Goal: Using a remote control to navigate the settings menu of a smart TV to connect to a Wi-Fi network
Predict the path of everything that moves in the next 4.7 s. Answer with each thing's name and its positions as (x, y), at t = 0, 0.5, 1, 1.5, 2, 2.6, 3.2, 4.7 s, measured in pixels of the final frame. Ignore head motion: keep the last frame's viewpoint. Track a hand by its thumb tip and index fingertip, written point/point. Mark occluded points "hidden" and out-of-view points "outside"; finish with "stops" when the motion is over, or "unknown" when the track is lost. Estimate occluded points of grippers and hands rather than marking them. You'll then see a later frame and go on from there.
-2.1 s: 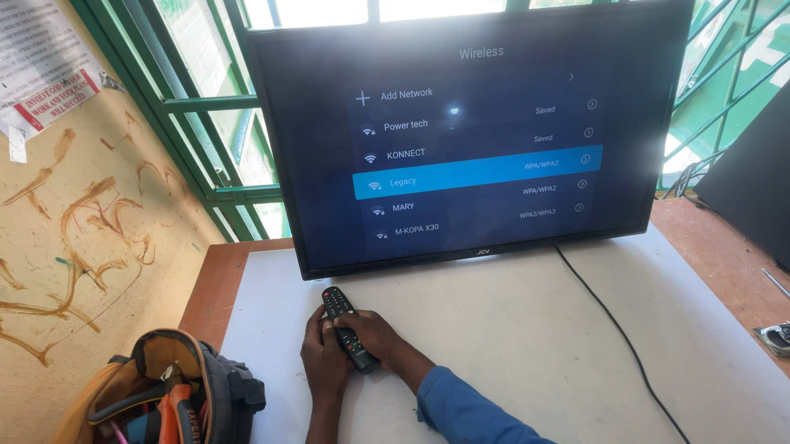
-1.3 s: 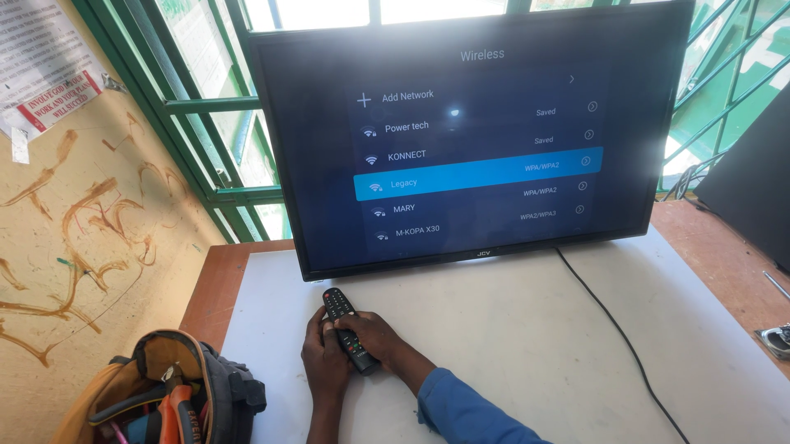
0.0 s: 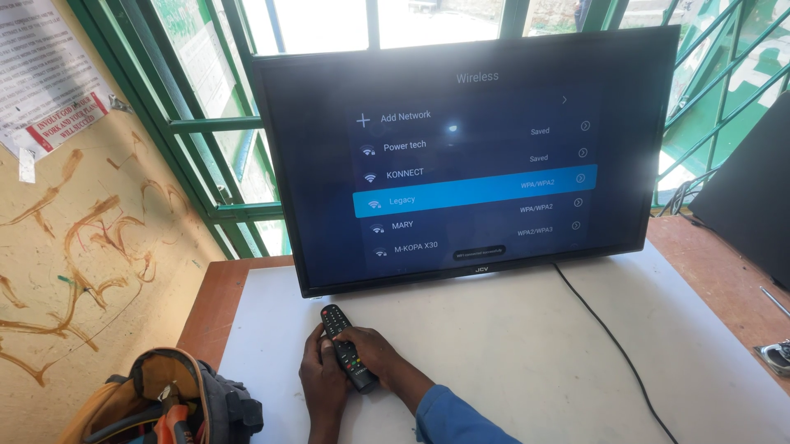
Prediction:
right hand: (339, 335)/(335, 344) (340, 334)/(333, 343) (339, 332)/(334, 345) (348, 336)/(339, 345) (360, 337)/(342, 342) (360, 346)/(351, 344) (359, 348)/(349, 347) (345, 336)/(338, 341)

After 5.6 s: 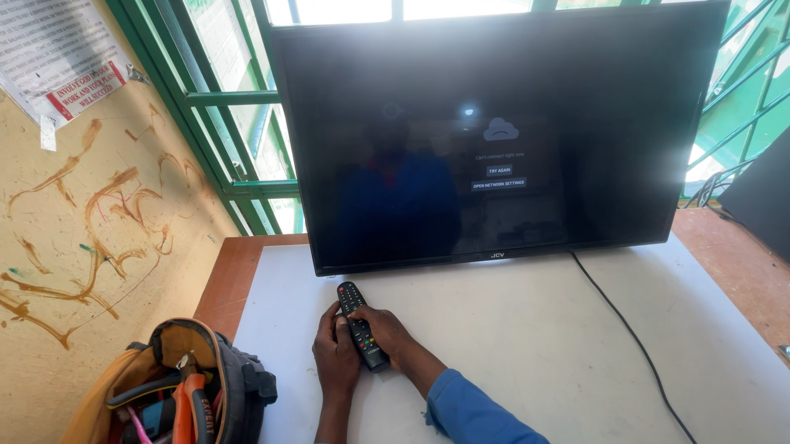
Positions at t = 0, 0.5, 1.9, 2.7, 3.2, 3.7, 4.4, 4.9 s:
left hand: (338, 320)/(341, 301) (338, 321)/(341, 302) (338, 321)/(340, 302) (336, 310)/(334, 289) (311, 286)/(311, 268) (318, 289)/(314, 262) (313, 295)/(311, 264) (321, 297)/(311, 266)

